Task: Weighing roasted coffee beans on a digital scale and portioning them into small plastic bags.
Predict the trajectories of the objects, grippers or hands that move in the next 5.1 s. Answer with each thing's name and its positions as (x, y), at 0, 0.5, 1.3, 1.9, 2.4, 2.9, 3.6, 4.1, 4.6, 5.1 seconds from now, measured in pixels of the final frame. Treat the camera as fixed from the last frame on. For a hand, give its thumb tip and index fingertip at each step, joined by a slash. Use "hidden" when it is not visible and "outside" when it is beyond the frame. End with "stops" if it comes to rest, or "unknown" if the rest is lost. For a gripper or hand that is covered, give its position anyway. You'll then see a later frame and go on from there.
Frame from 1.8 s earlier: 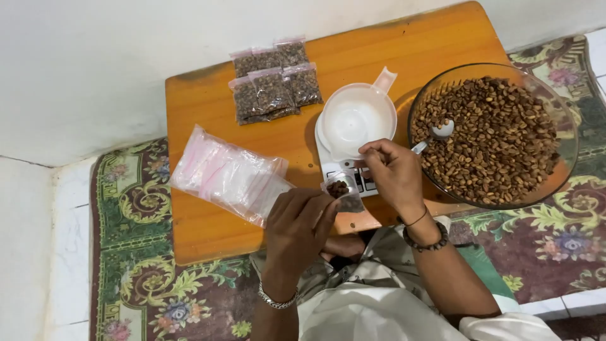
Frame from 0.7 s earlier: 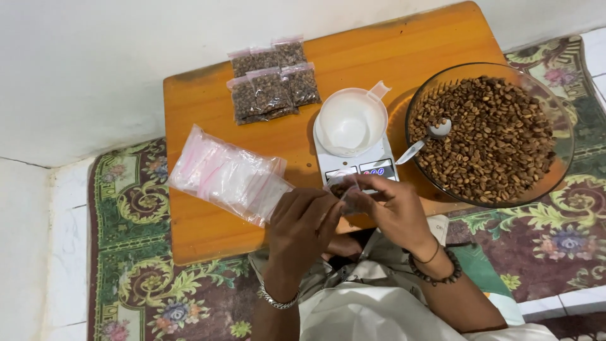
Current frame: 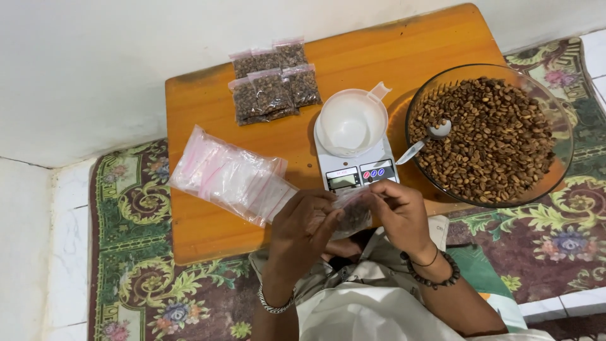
small zip bag of coffee beans: (350, 212) (348, 215) (347, 218) (347, 217) (367, 209) (371, 211) (243, 128) (291, 68) (301, 83) (300, 84)
left hand: (341, 215)/(330, 210) (348, 217)/(340, 198) (346, 218)/(339, 204) (349, 217)/(338, 193) (346, 216)/(331, 193) (365, 233)/(360, 204) (228, 133)/(222, 128) (282, 72)/(278, 68) (307, 78)/(294, 67) (366, 112)/(378, 79)
right hand: (369, 199)/(365, 203) (360, 212)/(352, 210) (353, 213)/(349, 209) (351, 215)/(350, 207) (392, 192)/(388, 190) (402, 191)/(398, 191) (459, 177)/(457, 170) (444, 161)/(440, 155) (435, 151)/(424, 150) (421, 147)/(417, 140)

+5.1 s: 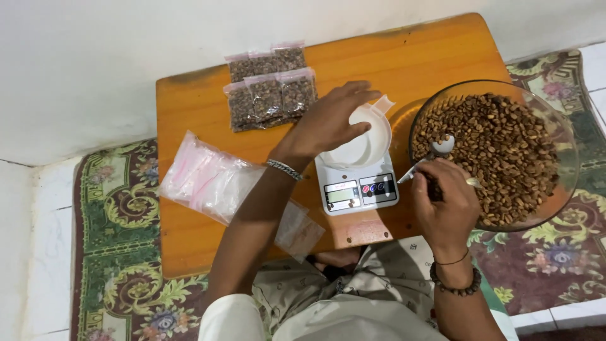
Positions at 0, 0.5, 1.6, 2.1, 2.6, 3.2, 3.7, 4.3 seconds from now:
white plastic measuring cup: (357, 139) (362, 141) (349, 140) (345, 143) stops
metal spoon: (426, 159) (426, 160) (453, 188) (461, 170) (461, 169) (459, 166) (388, 172) (442, 173)
left hand: (365, 128)/(378, 96) (333, 138)/(350, 106) (314, 158)/(307, 135) (302, 162)/(297, 142) (300, 161)/(296, 139) (284, 150)/(299, 143) stops
right hand: (421, 171)/(417, 163) (416, 184)/(402, 165) (476, 198)/(470, 180) (478, 165)/(462, 156) (483, 169)/(464, 158) (491, 193)/(480, 174) (396, 194)/(386, 180) (449, 172)/(446, 165)

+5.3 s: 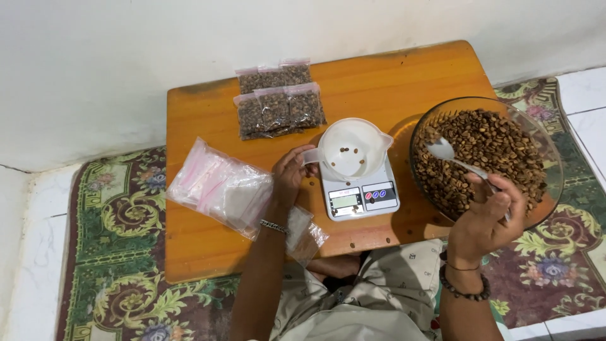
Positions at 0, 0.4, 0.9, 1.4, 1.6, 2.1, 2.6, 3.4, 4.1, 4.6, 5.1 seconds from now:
metal spoon: (469, 167) (400, 174) (463, 159) (460, 170) (466, 170) (456, 174) (455, 171) (398, 171) (457, 174) (457, 172) (407, 169)
right hand: (507, 199)/(494, 180) (422, 192)/(410, 179) (484, 178)/(474, 165) (470, 186)/(473, 170) (473, 179)/(477, 172) (467, 179)/(474, 176) (468, 178)/(476, 175) (408, 180)/(407, 176) (464, 181)/(471, 182) (472, 177)/(477, 176) (420, 177)/(424, 171)

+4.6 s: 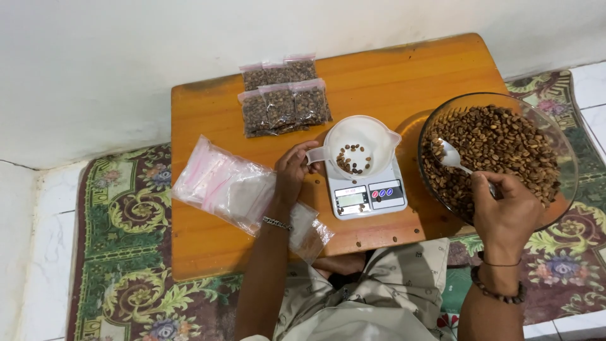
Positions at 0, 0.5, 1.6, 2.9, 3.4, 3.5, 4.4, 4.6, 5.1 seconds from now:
metal spoon: (465, 170) (414, 167) (477, 176) (463, 168) (414, 159) (407, 161) (464, 166) (464, 164) (448, 161)
right hand: (480, 175)/(486, 174) (427, 175)/(431, 169) (487, 186)/(493, 186) (475, 177)/(480, 174) (421, 169)/(426, 166) (416, 171)/(420, 167) (477, 169)/(482, 170) (480, 169)/(484, 167) (463, 168)/(464, 163)

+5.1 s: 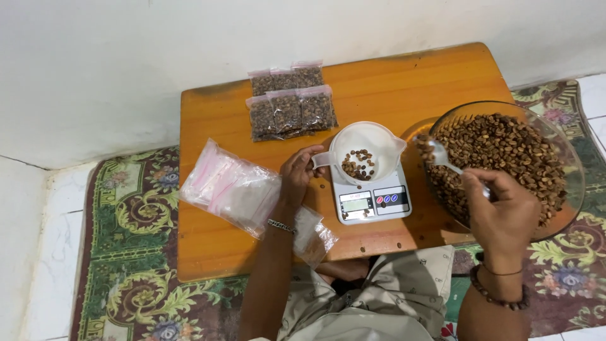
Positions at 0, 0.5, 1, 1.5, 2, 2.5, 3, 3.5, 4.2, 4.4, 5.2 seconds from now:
metal spoon: (454, 169) (405, 170) (463, 156) (462, 174) (468, 169) (430, 167) (410, 167) (467, 150) (470, 167) (472, 164) (419, 154)
right hand: (469, 175)/(471, 171) (418, 176)/(415, 170) (472, 166)/(477, 164) (473, 180)/(478, 181) (483, 176)/(490, 172) (444, 174)/(447, 169) (418, 177)/(422, 170) (478, 160)/(484, 158) (482, 172)/(488, 172) (486, 169)/(491, 172) (433, 164)/(435, 158)

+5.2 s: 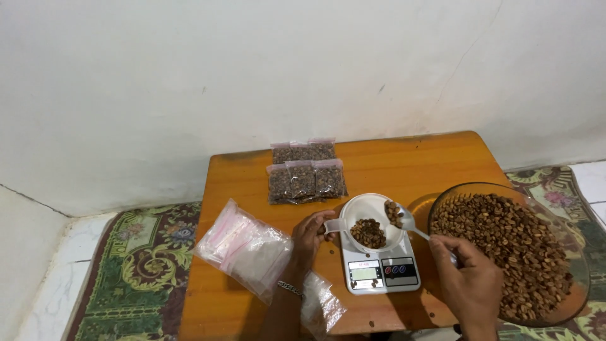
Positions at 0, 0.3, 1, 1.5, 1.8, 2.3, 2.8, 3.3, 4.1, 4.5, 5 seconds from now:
metal spoon: (422, 234) (413, 236) (439, 232) (464, 249) (473, 247) (453, 240) (410, 242) (406, 244) (472, 238) (465, 249) (471, 246)
right hand: (436, 246)/(438, 240) (418, 247)/(421, 238) (452, 247)/(456, 243) (473, 256)/(479, 257) (487, 255)/(491, 256) (469, 252)/(471, 246) (420, 255)/(423, 247) (414, 255)/(418, 248) (477, 250)/(485, 247) (472, 256)/(476, 255) (481, 253)/(485, 254)

